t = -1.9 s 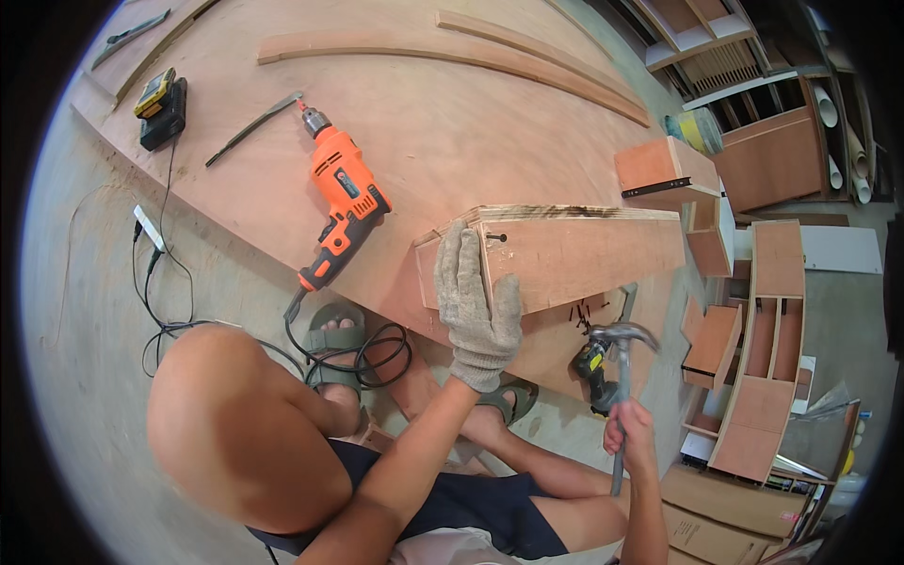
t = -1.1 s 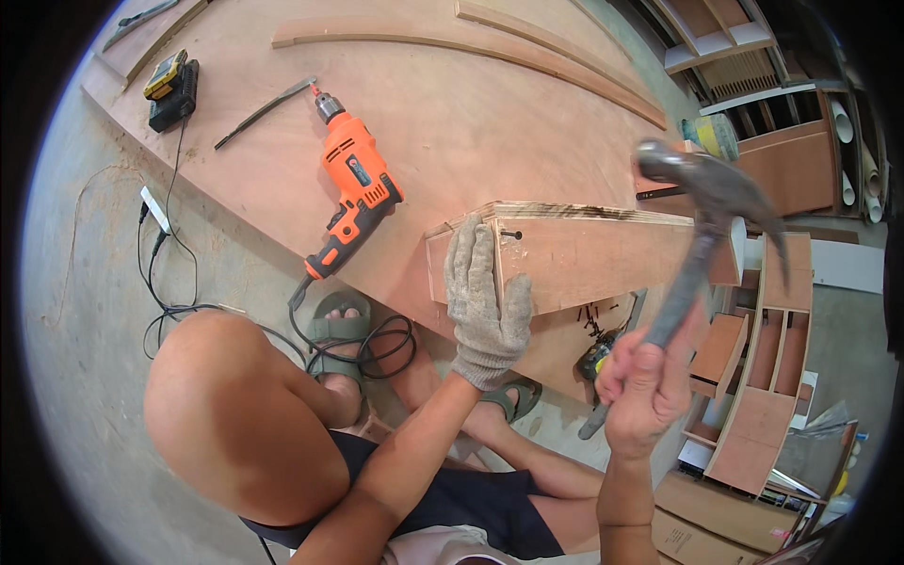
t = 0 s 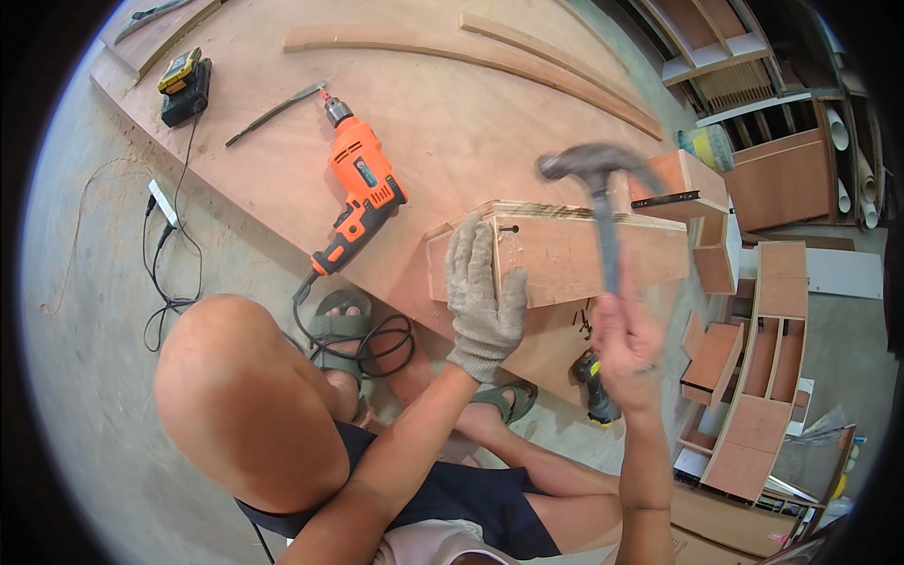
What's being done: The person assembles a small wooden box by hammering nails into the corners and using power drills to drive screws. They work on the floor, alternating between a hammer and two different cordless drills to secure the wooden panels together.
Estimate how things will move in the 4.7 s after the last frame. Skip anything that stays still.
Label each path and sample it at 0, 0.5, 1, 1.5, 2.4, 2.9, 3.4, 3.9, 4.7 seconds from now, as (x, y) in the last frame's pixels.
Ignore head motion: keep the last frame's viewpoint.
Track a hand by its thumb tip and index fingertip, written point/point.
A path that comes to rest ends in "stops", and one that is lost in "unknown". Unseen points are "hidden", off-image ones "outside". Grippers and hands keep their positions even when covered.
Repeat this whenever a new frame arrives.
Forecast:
steel claw hammer: (607, 240) (592, 268) (616, 240) (615, 274) stops
left hand: (517, 274)/(481, 226) (521, 279)/(485, 229) (533, 276)/(486, 239) (539, 304)/(489, 254) (505, 293)/(470, 248) (514, 296)/(476, 250) (518, 291)/(477, 249) (541, 314)/(488, 275) (504, 289)/(473, 279)
right hand: (599, 305)/(621, 249) (593, 313)/(610, 265) (620, 275)/(630, 246) (525, 267)/(525, 233) (497, 302)/(498, 227) (513, 303)/(526, 261) (533, 310)/(497, 287) (614, 278)/(613, 256) (579, 389)/(585, 369)

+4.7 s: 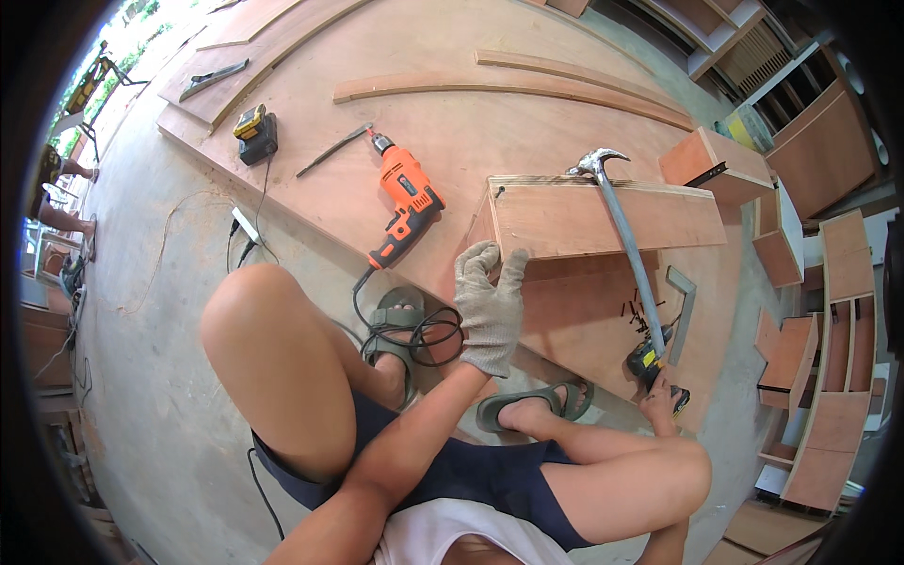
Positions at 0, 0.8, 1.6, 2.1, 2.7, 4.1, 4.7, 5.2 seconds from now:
black and yellow cordless drill: (654, 373) (657, 374) (775, 399) (692, 194) (664, 186) (663, 186) (657, 184) (655, 179)
left hand: (521, 255)/(497, 252) (536, 271)/(509, 239) (495, 272)/(494, 232) (580, 122)/(598, 129) (555, 135)/(575, 138) (549, 125)/(576, 129) (532, 109)/(565, 119) (561, 85)/(576, 107)
right hand: (641, 393)/(648, 372) (651, 390)/(660, 375) (774, 386)/(783, 377) (641, 161)/(661, 151) (615, 167)/(635, 148) (615, 164)/(633, 145) (615, 168)/(624, 144) (599, 169)/(616, 143)

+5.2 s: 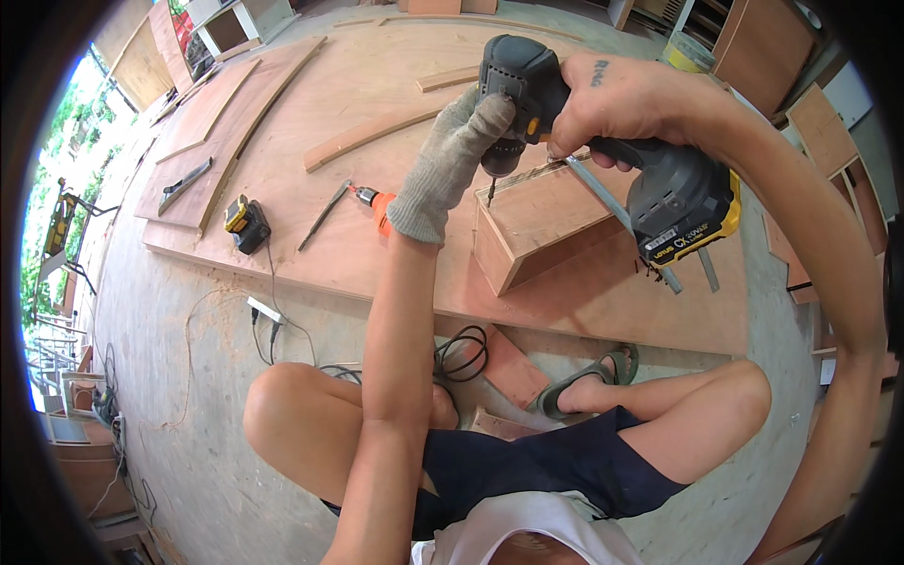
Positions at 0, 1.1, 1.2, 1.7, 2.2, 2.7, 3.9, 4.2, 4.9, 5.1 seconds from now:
black and yellow cordless drill: (607, 144) (612, 142) (609, 141) (628, 137) (604, 121) (605, 118) (600, 122) (572, 112) (544, 108) (570, 97)
left hand: (502, 96)/(521, 107) (521, 96)/(529, 102) (520, 96)/(528, 105) (538, 86)/(548, 102) (517, 45)/(518, 45) (527, 30)/(533, 51) (512, 67)/(505, 66) (548, 251)/(482, 236) (539, 231)/(497, 225) (505, 216)/(483, 208)
right hand: (560, 154)/(565, 125) (575, 147)/(571, 121) (574, 146)/(571, 120) (582, 144)/(591, 116) (534, 122)/(533, 125) (558, 112)/(561, 118) (558, 135)/(572, 131) (545, 135)/(530, 120) (538, 129)/(523, 120) (551, 128)/(538, 117)

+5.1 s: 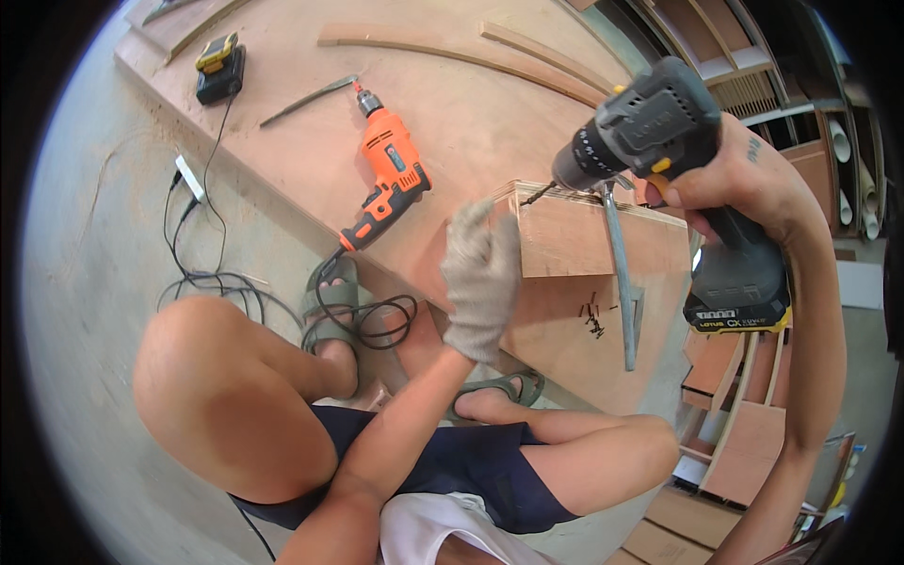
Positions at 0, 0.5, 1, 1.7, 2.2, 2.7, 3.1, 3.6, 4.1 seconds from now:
black and yellow cordless drill: (702, 191) (707, 219) (691, 217) (694, 230) (694, 228) (693, 229) (710, 233) (691, 229) (686, 230)
left hand: (521, 221)/(499, 198) (728, 104)/(701, 104) (714, 93)/(685, 98) (714, 100)/(689, 108) (719, 102)/(693, 113) (711, 101)/(687, 112) (718, 110)/(693, 116) (709, 99)/(687, 109) (704, 99)/(679, 106)
right hand: (671, 204)/(651, 173) (664, 206)/(657, 192) (661, 206)/(652, 189) (683, 213)/(667, 203) (685, 219)/(683, 224) (662, 218)/(653, 193) (657, 217)/(648, 183) (654, 213)/(645, 189) (681, 214)/(669, 206)

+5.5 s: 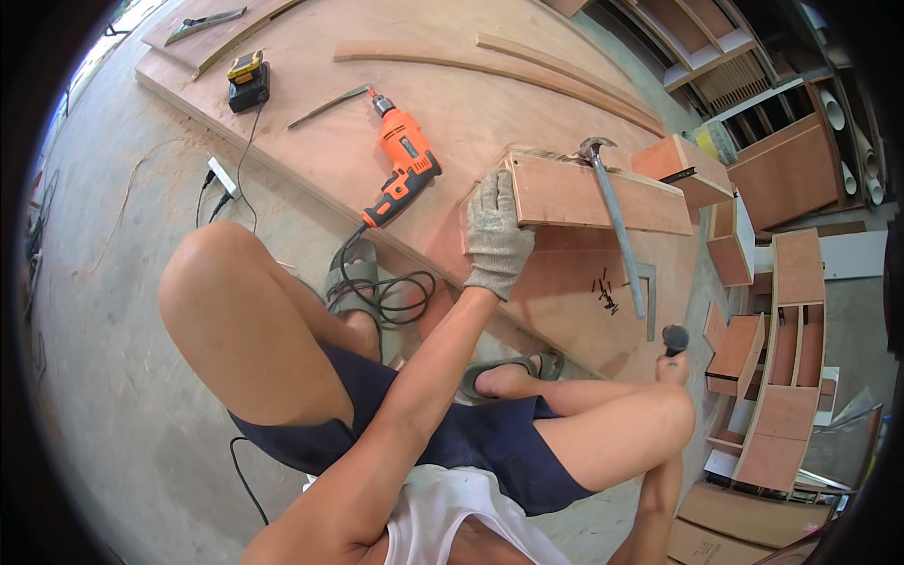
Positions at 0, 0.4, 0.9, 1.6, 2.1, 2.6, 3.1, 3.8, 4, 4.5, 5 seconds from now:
black and yellow cordless drill: (675, 350) (619, 351) (608, 358) stops
left hand: (535, 222)/(513, 175) (505, 197)/(494, 159) (523, 211)/(501, 170) (530, 210)/(505, 174) (508, 223)/(490, 188) (499, 248)/(473, 203) (510, 245)/(467, 193) (534, 227)/(519, 178) (531, 231)/(518, 179) (532, 231)/(515, 186) (521, 229)/(511, 184)
right hand: (675, 364)/(684, 358) (627, 374)/(640, 362) (651, 230)/(657, 199) (518, 142)/(534, 146) (543, 246)/(559, 213) (527, 199)/(550, 212) (514, 217)/(531, 217) (564, 226)/(536, 168) (563, 227)/(534, 172) (566, 225)/(549, 168) (575, 239)/(558, 184)

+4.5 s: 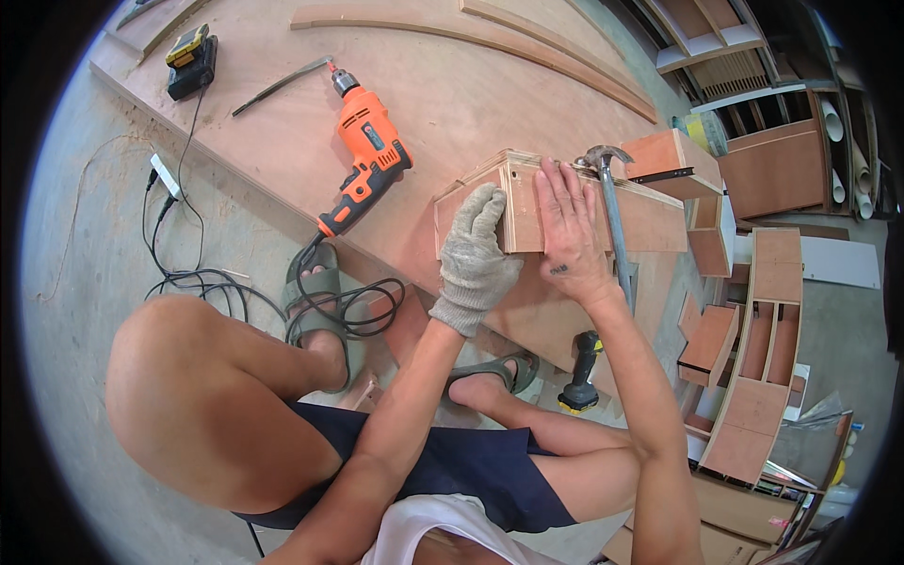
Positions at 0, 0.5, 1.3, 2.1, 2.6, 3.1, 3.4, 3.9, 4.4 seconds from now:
orange corded drill: (371, 144) (371, 144) (379, 141) (377, 135) (811, 238) (719, 261) (703, 261) (730, 197) (722, 168)
left hand: (514, 242)/(498, 193) (501, 239)/(492, 189) (477, 265)/(467, 226) (477, 250)/(471, 220) (392, 409)/(390, 383) (482, 216)/(474, 161) (497, 222)/(498, 164) (493, 224)/(505, 169) (498, 213)/(500, 159)
right hand: (553, 236)/(541, 172) (563, 254)/(549, 191) (361, 193)/(366, 193) (421, 124)/(383, 137) (842, 337)/(796, 263) (755, 340)/(721, 304) (743, 334)/(714, 307) (796, 255)/(778, 214) (785, 238)/(769, 197)

